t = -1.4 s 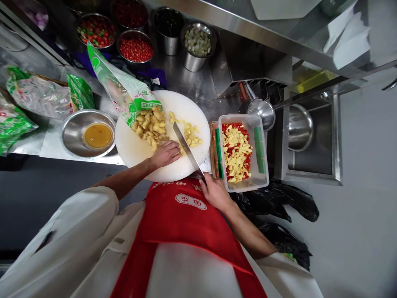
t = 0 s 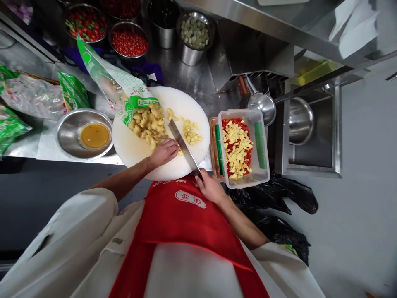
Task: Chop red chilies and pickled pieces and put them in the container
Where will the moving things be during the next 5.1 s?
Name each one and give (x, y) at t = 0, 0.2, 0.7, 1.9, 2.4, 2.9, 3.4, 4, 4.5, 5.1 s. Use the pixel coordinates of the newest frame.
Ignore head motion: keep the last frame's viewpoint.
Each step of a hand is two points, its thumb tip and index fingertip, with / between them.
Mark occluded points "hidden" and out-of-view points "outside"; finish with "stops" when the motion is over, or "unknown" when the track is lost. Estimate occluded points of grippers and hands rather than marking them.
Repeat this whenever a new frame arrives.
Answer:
steel cleaver with black handle: (183, 147) (186, 147) (184, 149) (193, 145) (189, 140) (192, 139) (190, 152) (190, 145) (190, 146) (185, 139)
pickled ginger piece: (180, 151) (180, 150) (180, 152) (185, 143) (185, 143) (184, 142) hidden hidden hidden hidden
pickled ginger piece: hidden hidden hidden hidden hidden hidden (168, 137) (181, 144) stops
left hand: (178, 150)/(180, 151) (178, 149)/(179, 150) (182, 158)/(183, 155) (183, 147)/(185, 148) (183, 148)/(186, 148) (180, 148)/(184, 149) (174, 138)/(173, 133) (183, 146)/(184, 146) stops
right hand: (197, 177)/(196, 171) (201, 181)/(201, 179) (199, 179)/(199, 174) (203, 175)/(202, 172) (199, 170)/(199, 169) (200, 169)/(200, 167) (202, 179)/(201, 177) (206, 174)/(205, 170) (204, 172)/(202, 169) (200, 167)/(198, 165)

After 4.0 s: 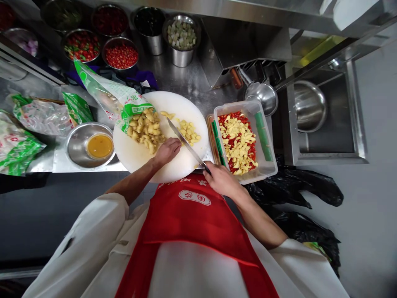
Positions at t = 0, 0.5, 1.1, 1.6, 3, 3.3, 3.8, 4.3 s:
steel cleaver with black handle: (187, 145) (187, 146) (182, 140) (188, 134) (181, 151) (184, 157) (190, 153) (191, 143)
pickled ginger piece: hidden hidden hidden hidden hidden hidden (169, 102) (167, 153)
left hand: (181, 147)/(182, 147) (180, 147)/(182, 146) (179, 147)/(181, 148) (180, 146)/(183, 146) (198, 136)/(202, 124) (188, 96)/(180, 100) (171, 106)/(170, 103) (172, 153)/(171, 149)
right hand: (205, 172)/(204, 169) (203, 171)/(201, 168) (198, 166)/(198, 164) (201, 160)/(200, 160) (200, 174)/(186, 166) (210, 187)/(198, 174) (209, 179)/(200, 165) (208, 175)/(201, 160)

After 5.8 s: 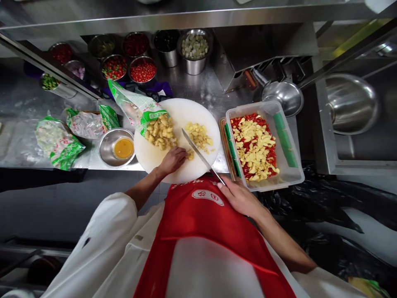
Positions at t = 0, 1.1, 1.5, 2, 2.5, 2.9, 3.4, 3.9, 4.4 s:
steel cleaver with black handle: (200, 154) (193, 155) (197, 151) (197, 152) (195, 148) (197, 152) (193, 148) (192, 149) (190, 149)
right hand: (219, 184)/(214, 176) (210, 183)/(207, 180) (211, 174)/(209, 175) (212, 175)/(210, 173) (209, 174)/(208, 173) (209, 173)/(208, 176) (210, 174)/(207, 174) (205, 175)/(203, 174) (203, 176)/(201, 174)

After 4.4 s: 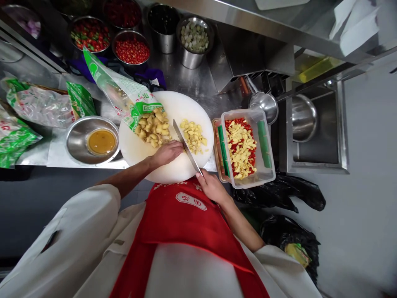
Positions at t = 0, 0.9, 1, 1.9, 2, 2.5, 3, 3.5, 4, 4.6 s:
steel cleaver with black handle: (187, 149) (191, 146) (191, 145) (189, 145) (190, 146) (188, 143) (187, 145) (187, 144) (201, 137) (191, 143)
left hand: (182, 152)/(184, 153) (185, 153)/(187, 152) (185, 152)/(187, 152) (187, 152)/(188, 152) (186, 152)/(187, 153) (186, 152)/(186, 153) (185, 152)/(185, 153) (184, 152)/(183, 154) (184, 152)/(186, 153) (168, 147)/(169, 144)
right hand: (201, 177)/(197, 174) (203, 169)/(200, 173) (203, 170)/(200, 172) (201, 171)/(198, 172) (204, 172)/(200, 172) (199, 167)/(197, 172) (201, 170)/(199, 174) (201, 169)/(201, 176) (209, 164)/(208, 171) (198, 171)/(200, 172)

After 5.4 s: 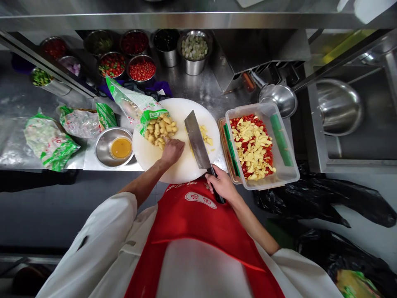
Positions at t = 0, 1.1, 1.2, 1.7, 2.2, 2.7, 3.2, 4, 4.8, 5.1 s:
steel cleaver with black handle: (198, 145) (192, 149) (192, 149) (201, 154) (199, 154) (197, 153) (197, 154) (193, 160) (190, 157) (189, 155)
pickled ginger piece: hidden hidden hidden hidden (175, 147) (180, 155) (179, 157) (187, 155) stops
left hand: (183, 146)/(184, 148) (185, 149)/(186, 151) (185, 149)/(186, 151) (155, 139)/(156, 137) (178, 156)/(179, 155) (174, 162)/(174, 157) (182, 159)/(178, 156) (187, 159)/(189, 159) stops
right hand: (206, 175)/(207, 175) (203, 176)/(201, 177) (203, 176)/(202, 177) (218, 184)/(218, 184) (213, 183)/(212, 182) (212, 182)/(210, 181) (212, 182)/(209, 181) (214, 192)/(207, 183) (209, 186)/(205, 177) (205, 179)/(202, 175)

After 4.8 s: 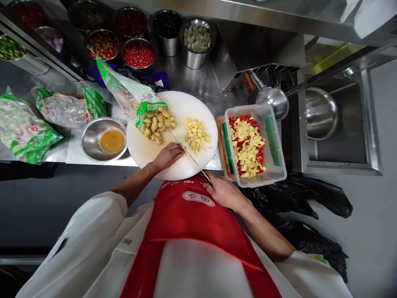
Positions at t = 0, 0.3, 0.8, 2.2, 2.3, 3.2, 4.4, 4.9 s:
right hand: (206, 183)/(202, 174) (202, 176)/(199, 171) (202, 175)/(198, 171) (200, 179)/(198, 176) (200, 179)/(198, 175) (204, 186)/(200, 180) (204, 184)/(201, 184) (198, 177)/(195, 176)

